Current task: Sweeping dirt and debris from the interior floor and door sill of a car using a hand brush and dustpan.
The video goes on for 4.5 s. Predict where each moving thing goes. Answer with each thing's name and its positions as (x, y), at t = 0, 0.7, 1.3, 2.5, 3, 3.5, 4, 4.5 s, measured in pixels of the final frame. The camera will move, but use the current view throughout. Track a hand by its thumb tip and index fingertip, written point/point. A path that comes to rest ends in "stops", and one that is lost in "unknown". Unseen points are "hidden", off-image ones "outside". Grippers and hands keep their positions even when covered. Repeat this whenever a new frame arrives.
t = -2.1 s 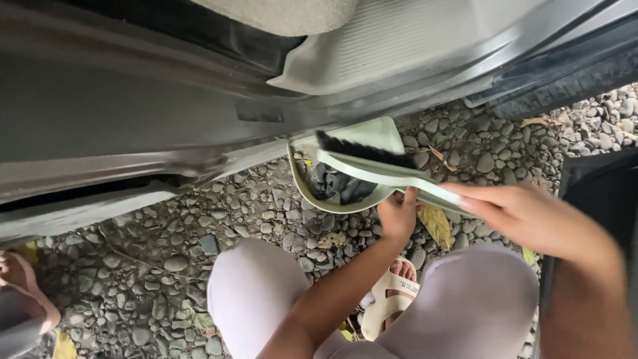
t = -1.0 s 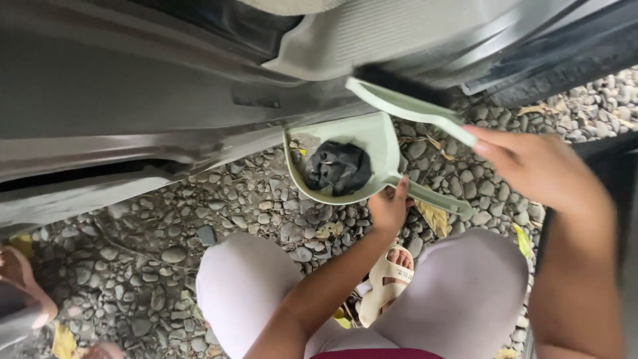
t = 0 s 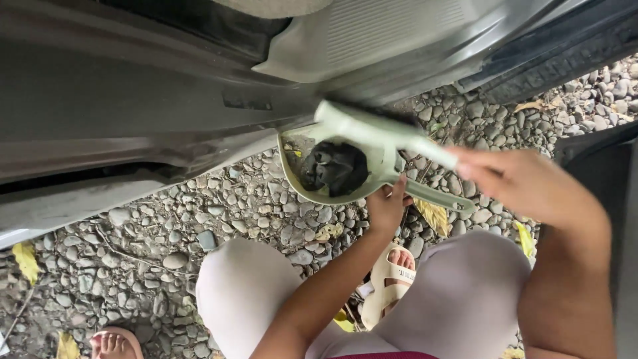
pale green hand brush: (384, 132) (466, 26) (355, 160) (383, 124) (359, 143) (358, 105) (355, 118) (418, 61)
pale green dustpan: (347, 167) (347, 160) (346, 167) (346, 167) (344, 169) (336, 161) stops
left hand: (404, 177)/(397, 171) (405, 175)/(400, 169) (405, 181)/(399, 173) (402, 185)/(402, 186) (400, 184)/(397, 182) (399, 170)/(398, 168) (397, 172)/(397, 175) (392, 174)/(390, 175)
right hand: (465, 172)/(441, 152) (507, 80)/(496, 58) (433, 198)/(412, 183) (469, 175)/(449, 151) (432, 189)/(411, 167) (419, 170)/(409, 162) (420, 182)/(407, 155) (460, 130)/(451, 96)

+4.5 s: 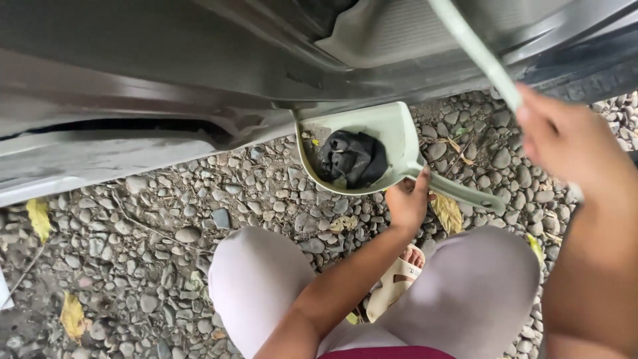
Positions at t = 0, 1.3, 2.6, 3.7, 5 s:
pale green hand brush: (483, 55) (528, 33) (541, 46) (422, 120) (465, 18)
pale green dustpan: (367, 153) (404, 151) (391, 151) (352, 153) (381, 145)
left hand: (428, 170)/(423, 171) (462, 176)/(459, 178) (452, 172)/(449, 174) (414, 169)/(413, 171) (447, 161)/(440, 162)
right hand: (519, 129)/(510, 94) (565, 115)/(554, 85) (552, 126)/(550, 98) (491, 191)/(469, 155) (491, 88)/(477, 100)

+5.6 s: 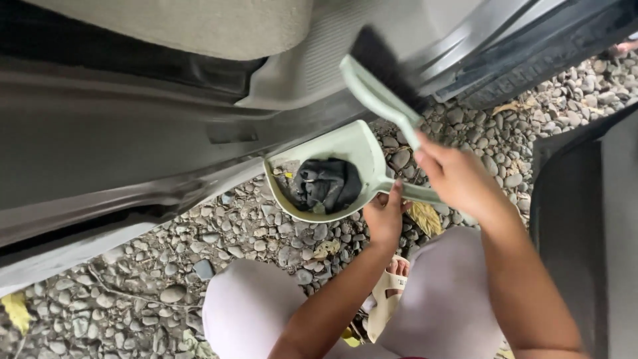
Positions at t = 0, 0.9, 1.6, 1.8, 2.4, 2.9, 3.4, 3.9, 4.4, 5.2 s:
pale green hand brush: (384, 92) (338, 137) (358, 117) (404, 71) (403, 88) (435, 67) (333, 187) (332, 158) (363, 157) (410, 132)
pale green dustpan: (334, 176) (328, 185) (334, 181) (334, 182) (333, 181) (336, 185) (328, 187) (325, 187) (329, 187) (328, 199)
left hand: (400, 179)/(392, 181) (392, 192)/(391, 192) (395, 193)/(391, 192) (396, 195)/(392, 195) (394, 195)/(393, 194) (397, 196)/(392, 195) (393, 198)/(390, 193) (389, 195)/(387, 196) (389, 198)/(377, 194) (385, 215)/(383, 216)
right hand: (421, 158)/(416, 144) (408, 196)/(388, 164) (424, 186)/(408, 150) (432, 133)/(428, 118) (435, 160)/(430, 135) (469, 139)/(454, 113) (409, 230)/(383, 200) (408, 209)/(391, 190) (418, 203)/(398, 182) (450, 189)/(437, 156)

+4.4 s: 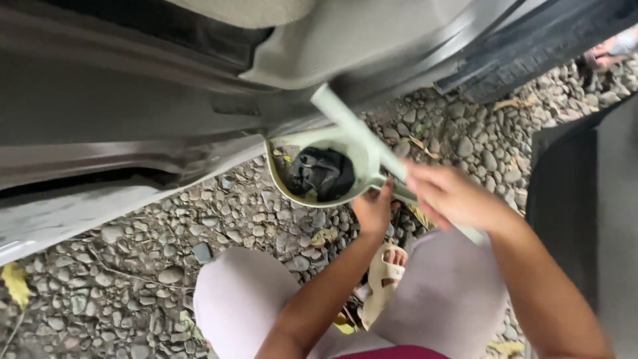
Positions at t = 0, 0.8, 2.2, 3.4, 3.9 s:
pale green hand brush: (364, 135) (410, 109) (309, 176) (299, 178) (239, 214)
pale green dustpan: (329, 170) (328, 181) (279, 185) (263, 184) (249, 186)
left hand: (388, 181)/(376, 178) (383, 198)/(381, 200) (330, 192)/(321, 190) (305, 190)/(305, 188) (298, 194)/(300, 198)
right hand: (416, 180)/(397, 160) (448, 164)/(437, 134) (343, 239)/(337, 235) (340, 237)/(332, 234) (305, 238)/(298, 231)

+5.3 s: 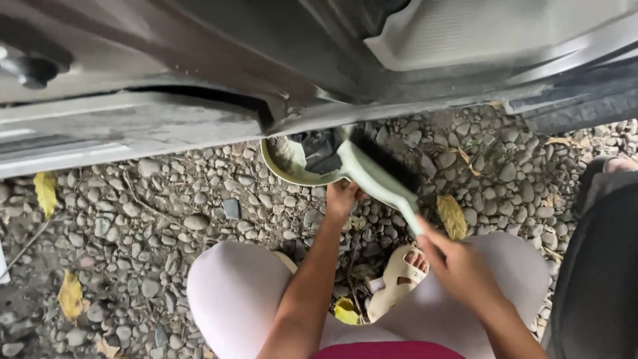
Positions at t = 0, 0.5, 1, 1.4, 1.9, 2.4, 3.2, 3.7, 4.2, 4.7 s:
pale green hand brush: (381, 175) (339, 168) (320, 169) (346, 174) (504, 135) (461, 130) (581, 145) (473, 157) (525, 136) (487, 134)
pale green dustpan: (311, 158) (291, 164) (308, 154) (308, 155) (340, 153) (361, 149) (389, 148) (401, 148) (406, 143) (383, 148)
left hand: (361, 176)/(349, 170) (356, 180)/(349, 173) (358, 183)/(350, 175) (360, 181)/(353, 173) (377, 182)/(372, 178) (397, 177)/(390, 174) (418, 183)/(412, 180) (429, 185)/(421, 180) (433, 183)/(423, 177) (416, 182)/(396, 175)
right hand: (424, 245)/(415, 225) (399, 232)/(383, 212) (370, 219)/(362, 210) (399, 221)/(386, 210) (517, 202)/(515, 183) (496, 210)/(489, 182) (580, 190)/(575, 171) (518, 214)/(497, 188) (541, 184)/(528, 174) (517, 189)/(505, 172)

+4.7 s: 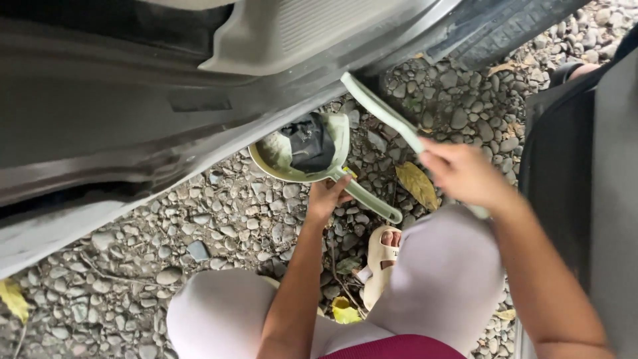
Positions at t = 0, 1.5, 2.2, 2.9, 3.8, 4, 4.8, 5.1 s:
pale green hand brush: (387, 112) (327, 148) (334, 111) (343, 122) (342, 119) (384, 42) (341, 61) (364, 103)
pale green dustpan: (311, 150) (309, 159) (313, 154) (316, 149) (320, 149) (325, 149) (324, 145) (316, 147)
left hand: (351, 174)/(336, 170) (347, 188)/(330, 176) (347, 184)/(333, 173) (352, 183)/(344, 172) (355, 184)/(349, 174) (358, 184)/(352, 177) (356, 180)/(340, 169) (350, 180)/(345, 174)
right hand: (431, 159)/(419, 143) (379, 197)/(368, 178) (395, 192)/(386, 168) (396, 185)/(392, 189) (415, 183)/(394, 152) (415, 110)/(411, 85) (396, 139)/(388, 139) (443, 160)/(416, 134)

